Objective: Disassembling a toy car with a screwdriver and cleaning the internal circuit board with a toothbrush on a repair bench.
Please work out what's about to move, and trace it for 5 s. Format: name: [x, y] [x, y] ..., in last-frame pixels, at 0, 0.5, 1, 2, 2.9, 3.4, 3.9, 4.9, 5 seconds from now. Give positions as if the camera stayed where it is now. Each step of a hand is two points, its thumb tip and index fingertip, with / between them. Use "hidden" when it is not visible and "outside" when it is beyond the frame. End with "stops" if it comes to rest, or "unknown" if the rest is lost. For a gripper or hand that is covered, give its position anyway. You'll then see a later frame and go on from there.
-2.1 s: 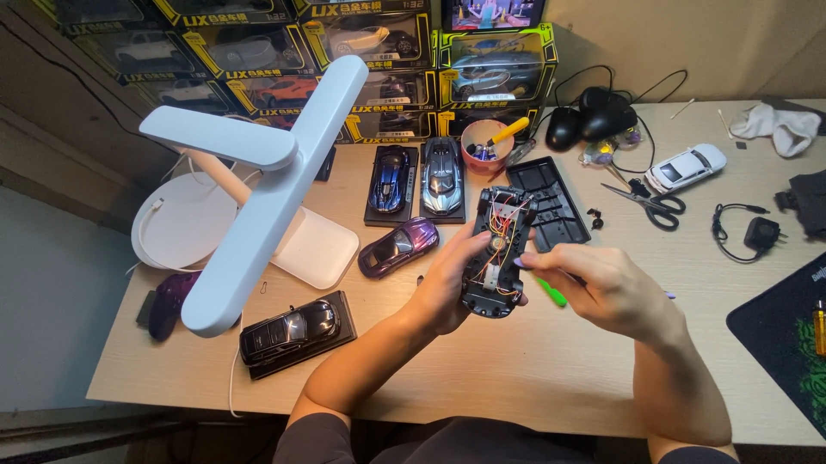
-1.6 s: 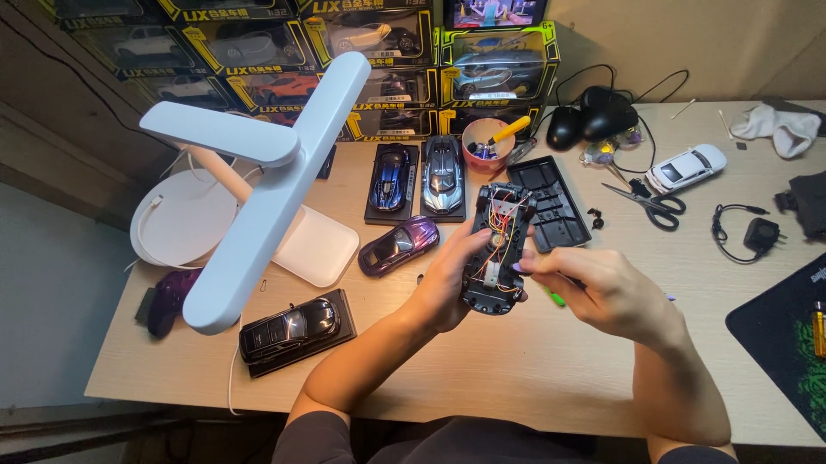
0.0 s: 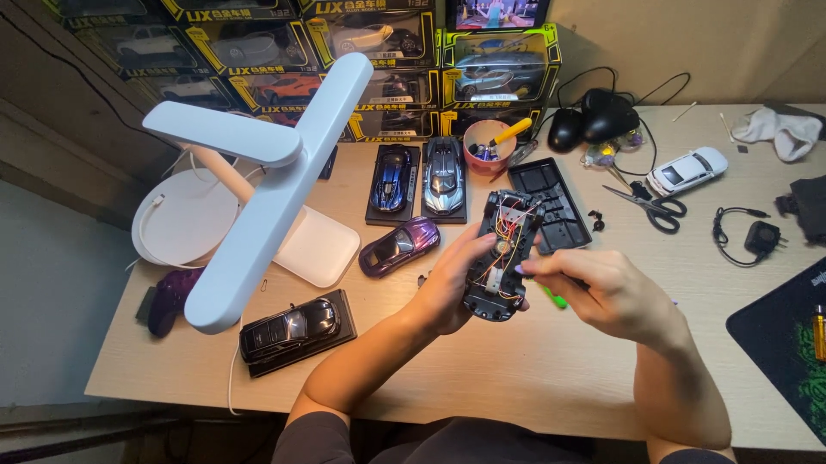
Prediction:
purple toothbrush: [551, 275] [567, 259] [567, 262] [563, 254] [555, 245] [552, 256] [542, 284] [628, 222] [628, 221]
left hand: [499, 233]/[519, 221] [500, 241]/[525, 230] [497, 240]/[523, 231] [493, 229]/[536, 236] [482, 228]/[524, 225] [476, 222]/[519, 224] [477, 217]/[525, 223] [500, 233]/[528, 237] [502, 236]/[532, 240]
right hand: [536, 271]/[527, 275] [552, 266]/[540, 247] [554, 263]/[542, 245] [545, 264]/[531, 241] [543, 249]/[527, 241] [534, 257]/[525, 260] [529, 277]/[524, 284] [619, 229]/[616, 213] [617, 228]/[613, 211]

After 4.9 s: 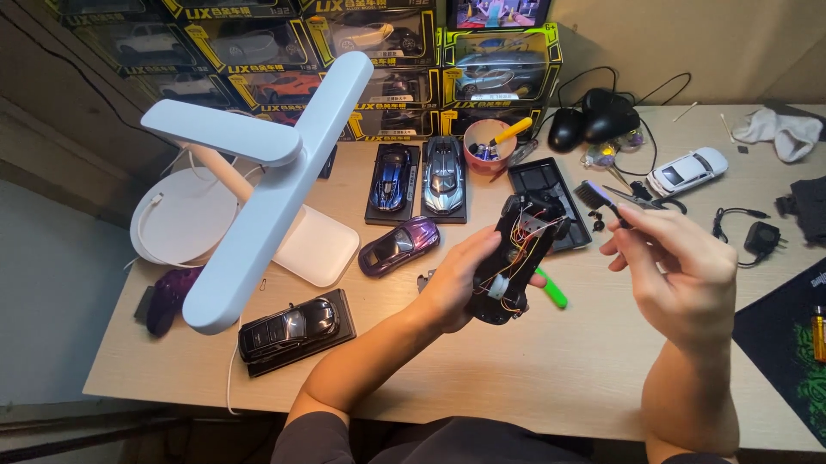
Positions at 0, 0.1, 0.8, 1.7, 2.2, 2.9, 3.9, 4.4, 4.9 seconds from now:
black toy car chassis with wires: [515, 258] [516, 260] [515, 261] [522, 264] [513, 259] [517, 272] [482, 294] [475, 257] [504, 258]
purple toothbrush: [630, 222] [630, 221] [615, 228] [604, 223] [607, 226] [606, 229] [592, 226] [586, 188] [587, 197]
left hand: [501, 233]/[529, 237] [503, 236]/[533, 239] [505, 239]/[534, 246] [512, 239]/[539, 239] [505, 234]/[533, 234] [507, 246]/[537, 243] [456, 266]/[497, 262] [438, 228]/[493, 227] [487, 216]/[542, 230]
right hand: [621, 229]/[618, 213] [619, 228]/[615, 211] [613, 230]/[601, 215] [602, 228]/[589, 212] [605, 229]/[592, 212] [598, 240]/[586, 216] [585, 237]/[573, 210] [582, 202]/[574, 171] [581, 224]/[577, 181]

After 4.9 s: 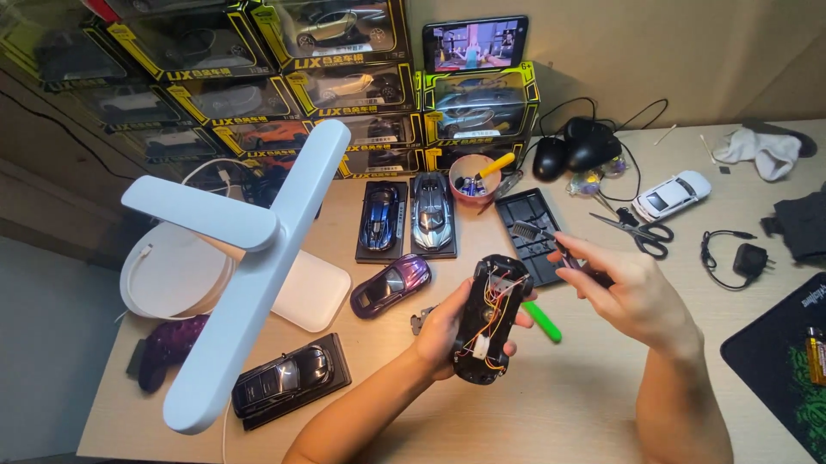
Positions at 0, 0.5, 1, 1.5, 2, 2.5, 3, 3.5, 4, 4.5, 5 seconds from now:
black toy car chassis with wires: [490, 318] [473, 315] [463, 309] [473, 323] [444, 297] [434, 291] [435, 296] stops
purple toothbrush: [569, 254] [534, 270] [532, 269] [527, 274] [541, 266] [506, 290] [511, 284] [514, 290] [512, 313] [514, 291] [516, 288]
left hand: [471, 277]/[527, 287] [455, 278]/[506, 284] [447, 274]/[487, 278] [454, 281]/[499, 287] [428, 259]/[469, 260] [417, 259]/[450, 264] [422, 265]/[454, 272] [426, 264]/[456, 275] [424, 266]/[456, 272] stops
right hand: [565, 281]/[558, 238] [532, 292]/[519, 251] [530, 282]/[520, 257] [528, 286]/[514, 263] [542, 282]/[526, 254] [511, 297]/[488, 287] [504, 301]/[491, 302] [511, 300]/[498, 299] [506, 313]/[494, 315] [511, 303]/[499, 303] [513, 303]/[504, 305]

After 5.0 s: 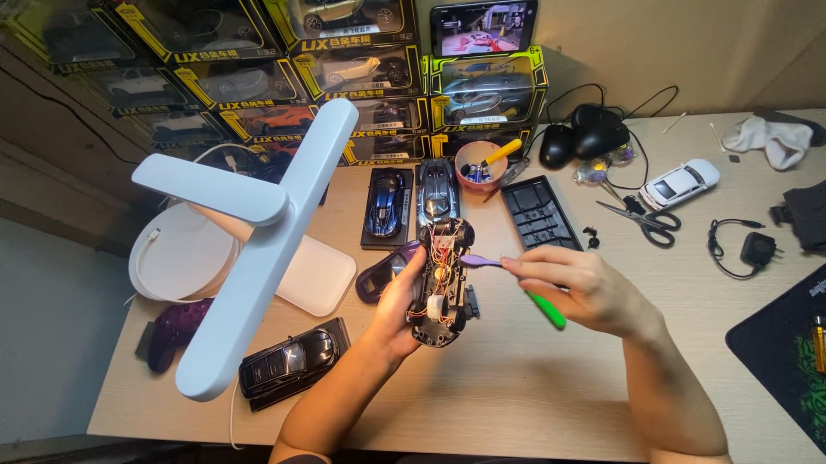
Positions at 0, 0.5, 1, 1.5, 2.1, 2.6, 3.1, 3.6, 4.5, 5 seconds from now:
black toy car chassis with wires: [441, 281] [437, 266] [433, 243] [422, 238] [422, 238] [421, 240] [442, 246] [488, 288] stops
purple toothbrush: [521, 268] [535, 267] [524, 285] [508, 281] [504, 286] [519, 270] [540, 262] [518, 276] [515, 291] [521, 268]
left hand: [428, 247]/[458, 253] [411, 239]/[449, 246] [432, 254]/[437, 217] [433, 256]/[423, 216] [438, 261]/[409, 218] [434, 259]/[420, 220] [443, 265]/[440, 223] [477, 331]/[497, 270] [473, 335]/[496, 266] [477, 336]/[498, 278]
right hand: [518, 283]/[509, 285] [541, 288]/[528, 258] [539, 302]/[518, 273] [526, 297]/[503, 271] [521, 291]/[503, 288] [532, 292]/[510, 265] [556, 285]/[536, 258] [534, 283]/[521, 266] [534, 301]/[518, 287] [535, 290]/[522, 271]

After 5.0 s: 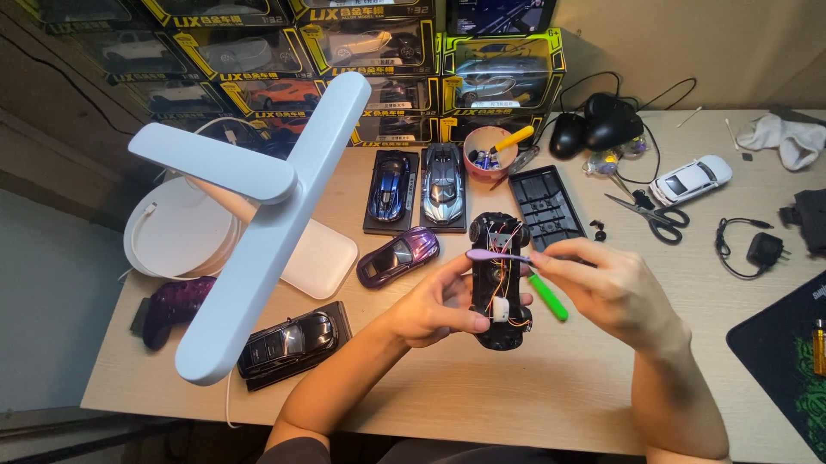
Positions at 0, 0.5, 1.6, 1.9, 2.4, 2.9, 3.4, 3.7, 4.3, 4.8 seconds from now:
black toy car chassis with wires: [498, 281] [500, 283] [508, 285] [500, 275] [509, 325] [513, 318] [506, 330] stops
purple toothbrush: [532, 260] [533, 277] [544, 271] [561, 269] [644, 241] [628, 236] [628, 240] [625, 249] [741, 232] [735, 241]
black toy car interior insert: [456, 295] [456, 295] [456, 295] [456, 295] [456, 295] [456, 295] [481, 296] [480, 297] [660, 182] [597, 156]
left hand: [485, 329]/[509, 270] [498, 331]/[513, 263] [500, 335]/[517, 266] [495, 321]/[510, 254] [525, 356]/[507, 287] [516, 359]/[502, 287] [455, 310]/[461, 275] [439, 306]/[452, 283] [586, 183]/[585, 148] [551, 150]/[574, 126]
right hand: [546, 284]/[533, 264] [563, 289]/[541, 275] [575, 285]/[548, 272] [585, 290]/[568, 271] [655, 259]/[660, 240] [639, 255]/[642, 237] [638, 260]/[639, 237] [638, 263]/[637, 239] [733, 250]/[741, 239] [725, 256]/[729, 240]

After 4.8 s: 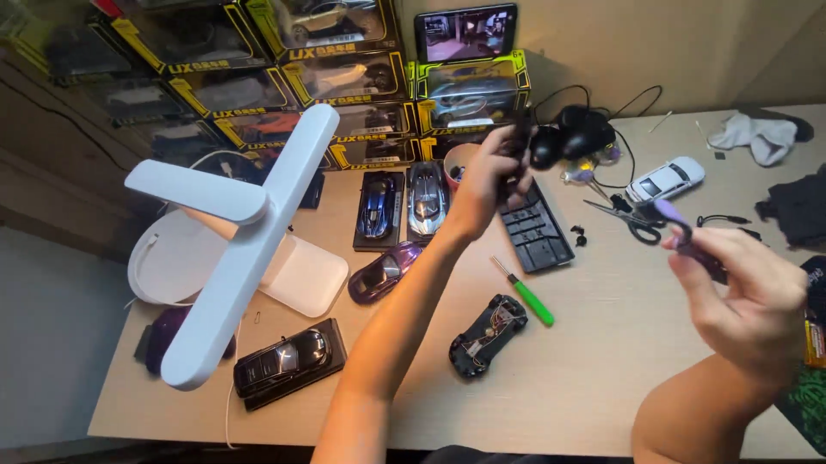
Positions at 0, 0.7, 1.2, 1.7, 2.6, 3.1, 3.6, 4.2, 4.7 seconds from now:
purple toothbrush: [685, 235] [517, 244] [510, 249] [501, 264] [510, 246] [510, 250] [510, 253] [499, 284] [502, 282]
black toy car interior insert: [514, 161] [463, 259] [455, 266] [453, 268] [453, 269] [448, 270] [443, 262] stops
left hand: [513, 159]/[535, 136] [440, 224]/[483, 225] [428, 233]/[463, 216] [431, 235]/[464, 218] [433, 237]/[468, 221] [429, 237]/[462, 218] [434, 242]/[450, 212] [431, 242]/[445, 209] [433, 241]/[455, 213]
right hand: [678, 249]/[680, 234] [539, 258]/[515, 238] [532, 268]/[496, 253] [531, 275]/[493, 265] [533, 273]/[497, 258] [536, 278]/[498, 265] [534, 287]/[499, 260] [529, 294]/[495, 271] [534, 293]/[497, 273]

